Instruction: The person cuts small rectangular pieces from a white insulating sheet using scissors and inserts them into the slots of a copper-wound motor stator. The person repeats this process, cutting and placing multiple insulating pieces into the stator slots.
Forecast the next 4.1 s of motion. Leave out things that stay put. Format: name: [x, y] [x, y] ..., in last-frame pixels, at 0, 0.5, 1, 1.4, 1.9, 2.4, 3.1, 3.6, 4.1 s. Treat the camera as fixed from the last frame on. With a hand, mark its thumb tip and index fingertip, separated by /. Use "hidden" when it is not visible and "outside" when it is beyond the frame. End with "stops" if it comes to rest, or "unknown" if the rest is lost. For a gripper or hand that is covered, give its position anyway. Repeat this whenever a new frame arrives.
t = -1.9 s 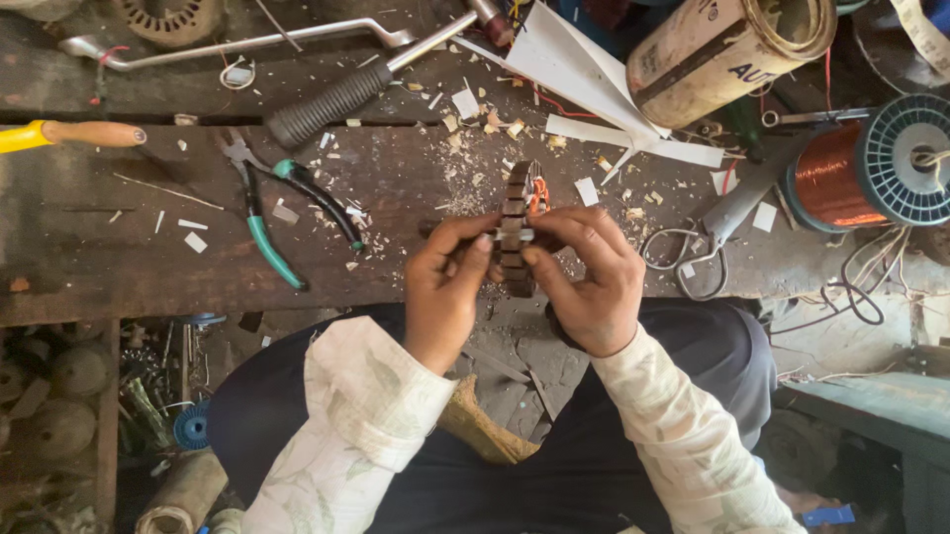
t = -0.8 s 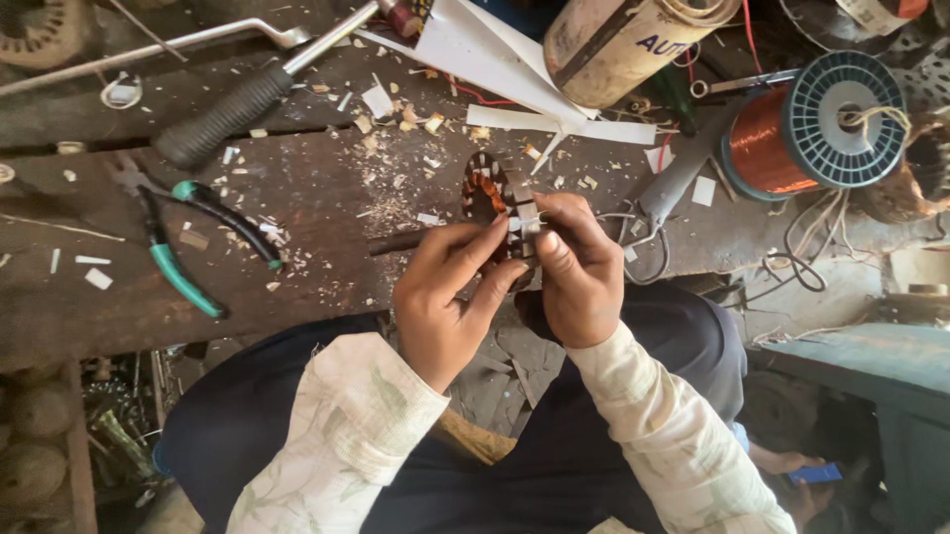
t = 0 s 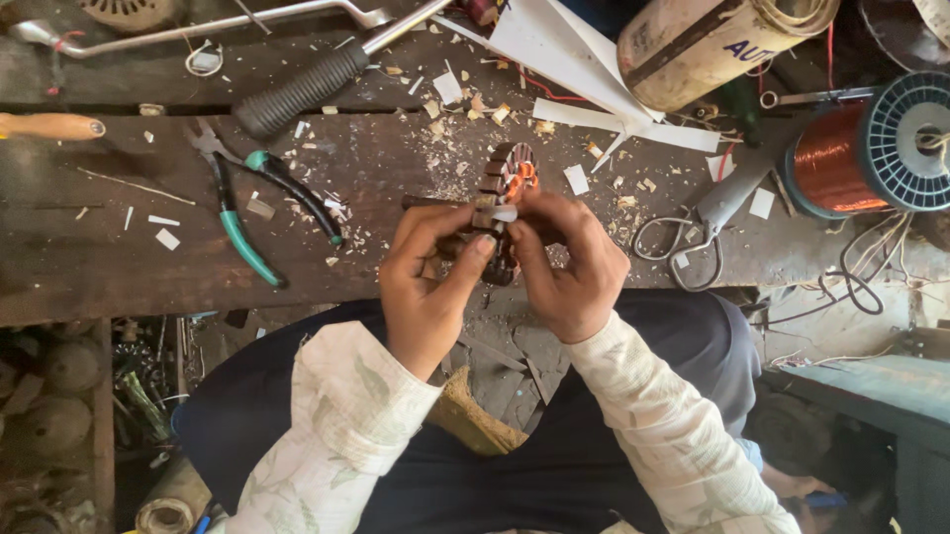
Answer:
small white insulating piece: [503, 214] [513, 217] [621, 236] [623, 286] [653, 295] [645, 291] [639, 281] [628, 273] [623, 276]
large metal scissors: [715, 211] [715, 211] [715, 211] [715, 211] [715, 211] [732, 224] [646, 381] [630, 373] [622, 373]
left hand: [484, 245]/[474, 213] [488, 245]/[479, 213] [543, 284]/[516, 254] [611, 296]/[612, 283] [648, 295]/[653, 267] [640, 292]/[643, 276] [629, 288]/[632, 262] [619, 283]/[620, 257] [619, 282]/[618, 258]
right hand: [521, 220]/[532, 194] [532, 227]/[534, 215] [652, 235]/[652, 234] [643, 305]/[646, 287] [686, 231]/[731, 218] [681, 255]/[734, 230] [670, 476]/[615, 356] [600, 446]/[605, 356] [594, 433]/[601, 358]

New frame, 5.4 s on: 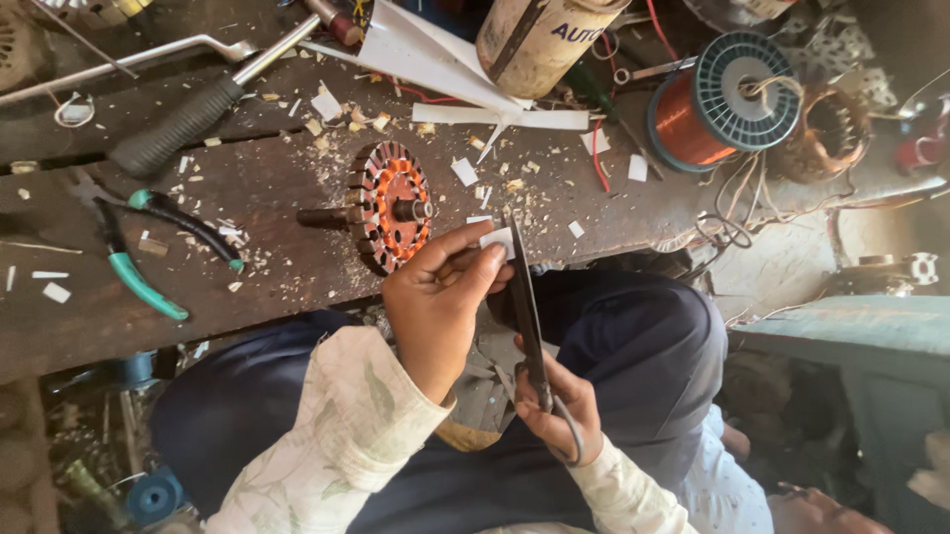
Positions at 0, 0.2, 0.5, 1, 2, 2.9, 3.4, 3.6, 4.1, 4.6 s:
small white insulating piece: [497, 245] [498, 245] [500, 246] [506, 252] [242, 144] [484, 292] [343, 210] [369, 218] [425, 236] [472, 250]
large metal scissors: [534, 349] [533, 352] [534, 352] [537, 349] [519, 208] stops
large curled white insulating sheet: [427, 55] [427, 55] [427, 55] [427, 55] [408, 35] [480, 134] [352, 70] [362, 184] [394, 158] [411, 123]
left hand: [494, 255]/[489, 225] [495, 258]/[491, 229] [498, 260]/[493, 230] [503, 265]/[498, 236] [241, 160]/[221, 141] [471, 283]/[473, 268] [385, 227]/[349, 191] [356, 237]/[319, 195] [393, 314]/[330, 250] [460, 289]/[446, 247]
right hand: [520, 413]/[519, 340] [516, 412]/[518, 342] [515, 410]/[519, 340] [518, 403]/[521, 334] [468, 87]/[468, 71] [566, 129]/[568, 110] [467, 266]/[448, 193] [370, 298]/[361, 259] [438, 293]/[428, 247] [502, 244]/[504, 195]

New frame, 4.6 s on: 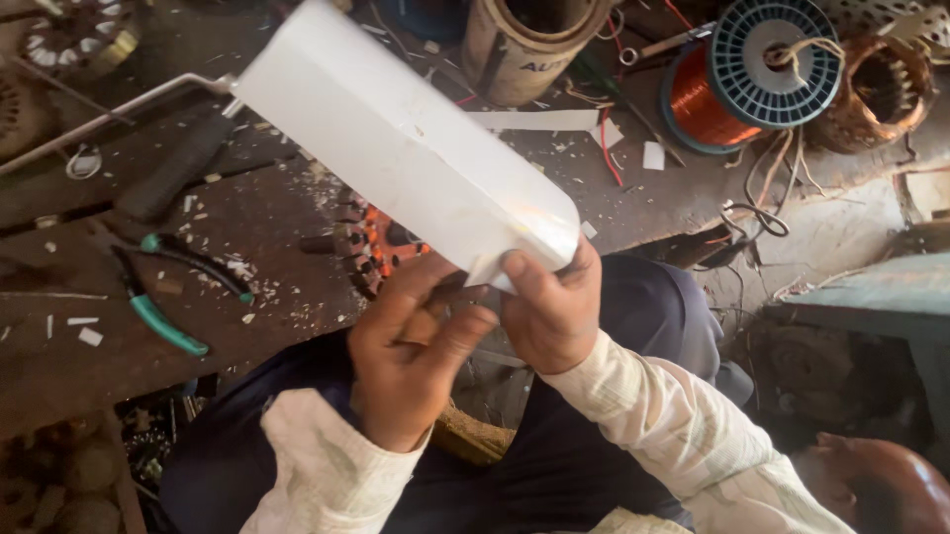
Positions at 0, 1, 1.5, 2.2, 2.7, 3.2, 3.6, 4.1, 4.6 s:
small white insulating piece: [484, 270] [477, 273] [476, 273] [477, 282] [485, 281] [478, 277] [449, 274] [400, 250] [388, 240]
large metal scissors: [533, 209] [533, 209] [533, 209] [533, 209] [533, 209] [533, 209] [533, 209] [533, 209] [601, 256]
large curled white insulating sheet: [408, 148] [390, 184] [394, 180] [388, 200] [396, 200] [397, 201] [364, 193] [304, 170] [318, 169]
left hand: [473, 312]/[456, 269] [467, 297]/[460, 282] [464, 292]/[458, 275] [466, 303]/[455, 280] [471, 299]/[462, 289] [467, 297]/[458, 290] [425, 293]/[420, 284] [378, 271]/[369, 260] [366, 255]/[360, 238]
right hand: [514, 261]/[514, 207] [501, 279]/[490, 243] [498, 275]/[488, 240] [497, 287]/[490, 249] [507, 283]/[494, 252] [505, 282]/[492, 258] [504, 312]/[493, 260] [533, 231]/[534, 193] [603, 335]/[615, 254]

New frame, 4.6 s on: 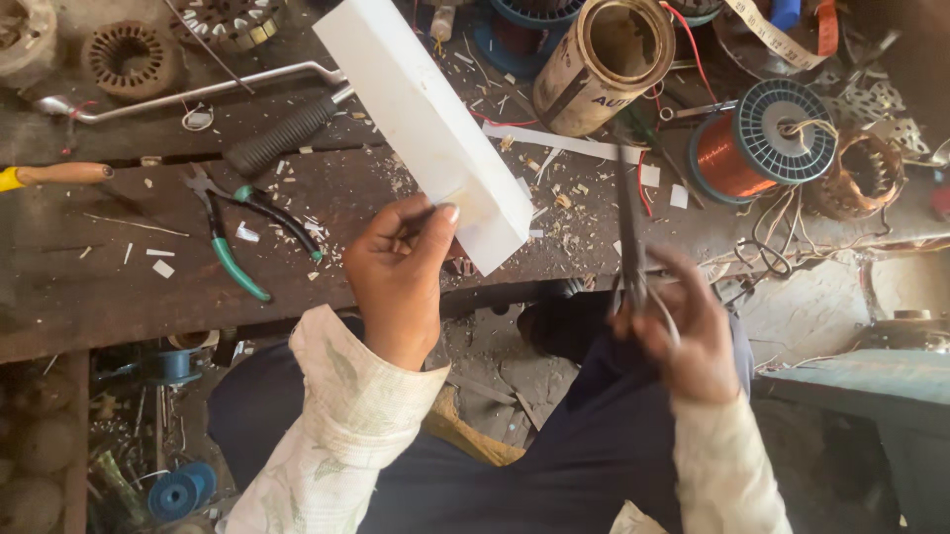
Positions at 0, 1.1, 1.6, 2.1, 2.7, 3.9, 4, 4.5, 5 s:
small white insulating piece: [466, 205] [484, 216] [482, 218] [510, 250] [526, 255] [530, 265] [530, 265] [547, 292] [535, 275]
large metal scissors: [631, 260] [551, 343] [549, 334] [554, 332] [569, 331] [569, 333] [566, 333] [581, 331] [573, 345]
large curled white insulating sheet: [427, 133] [451, 152] [455, 151] [492, 177] [506, 186] [512, 186] [514, 185] [546, 222] [552, 228]
left hand: [447, 213]/[441, 201] [467, 231]/[460, 209] [469, 230]/[464, 211] [496, 252]/[494, 237] [514, 267]/[512, 252] [515, 270]/[518, 253] [514, 269]/[517, 255] [535, 296]/[538, 287] [523, 279]/[523, 262]
right hand: [630, 322]/[643, 260] [570, 420]/[537, 339] [558, 416]/[540, 339] [551, 408]/[536, 331] [581, 413]/[540, 337] [556, 414]/[546, 338] [553, 412]/[546, 339] [561, 405]/[548, 336] [554, 417]/[552, 347]

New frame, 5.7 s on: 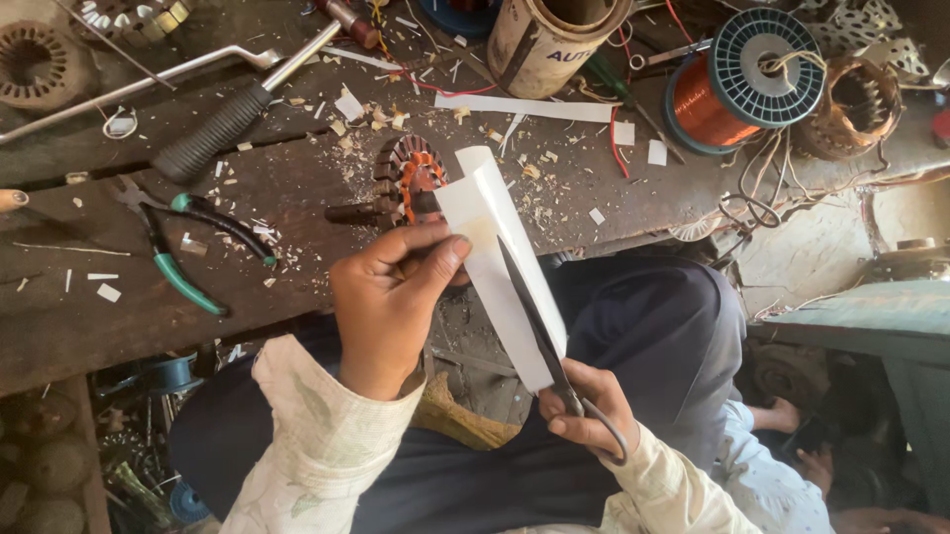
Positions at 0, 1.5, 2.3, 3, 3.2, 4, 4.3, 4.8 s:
small white insulating piece: [477, 233] [489, 249] [504, 260] [499, 209] [487, 177] [400, 93] [380, 109] [421, 146]
large metal scissors: [548, 352] [542, 327] [547, 324] [551, 292] [545, 258] [495, 154] [521, 161] [540, 159]
large curled white insulating sheet: [508, 267] [521, 273] [542, 286] [556, 235] [551, 195] [472, 98] stops
long white insulating strip: hidden hidden hidden hidden hidden [439, 152] [407, 111] [441, 156]
left hand: [460, 247]/[453, 227] [468, 264]/[462, 247] [487, 270]/[485, 260] [477, 218]/[477, 203] [467, 185]/[467, 167] [385, 108]/[379, 89] [367, 116]/[345, 81] [403, 154]/[372, 112]
right hand: [556, 428]/[537, 382] [557, 438]/[530, 386] [552, 428]/[537, 402] [567, 377]/[576, 298] [556, 350]/[576, 271] [512, 237]/[491, 169] [529, 225]/[550, 155] [563, 210]/[564, 165]

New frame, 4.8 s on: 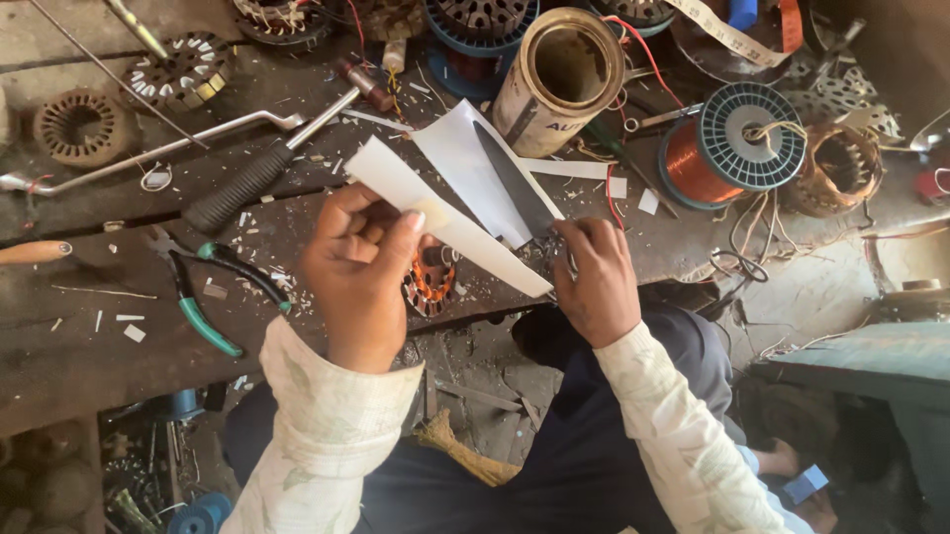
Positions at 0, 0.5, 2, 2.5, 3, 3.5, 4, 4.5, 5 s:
small white insulating piece: [430, 214] [413, 240] [509, 294] [511, 293] [517, 292] [517, 290] [517, 288] [438, 252] [398, 209]
large metal scissors: [537, 215] [531, 220] [531, 220] [531, 220] [531, 220] [531, 220] [531, 220] [543, 224] [556, 248]
long white insulating strip: [448, 223] [497, 267] [604, 262] [636, 281] [635, 271] [639, 285] [634, 273] [539, 186] [483, 140]
left hand: [414, 222]/[386, 186] [401, 253]/[359, 217] [488, 301]/[493, 284] [497, 302]/[502, 286] [502, 303]/[508, 282] [501, 302]/[507, 284] [509, 301]/[511, 287] [425, 267]/[421, 252] [387, 220]/[384, 211]
right hand: [560, 260]/[560, 220] [502, 329]/[497, 294] [534, 301]/[533, 280] [534, 297]/[538, 285] [536, 298]/[543, 283] [536, 298]/[543, 291] [534, 295]/[540, 282] [559, 269]/[569, 234] [563, 289]/[579, 229]

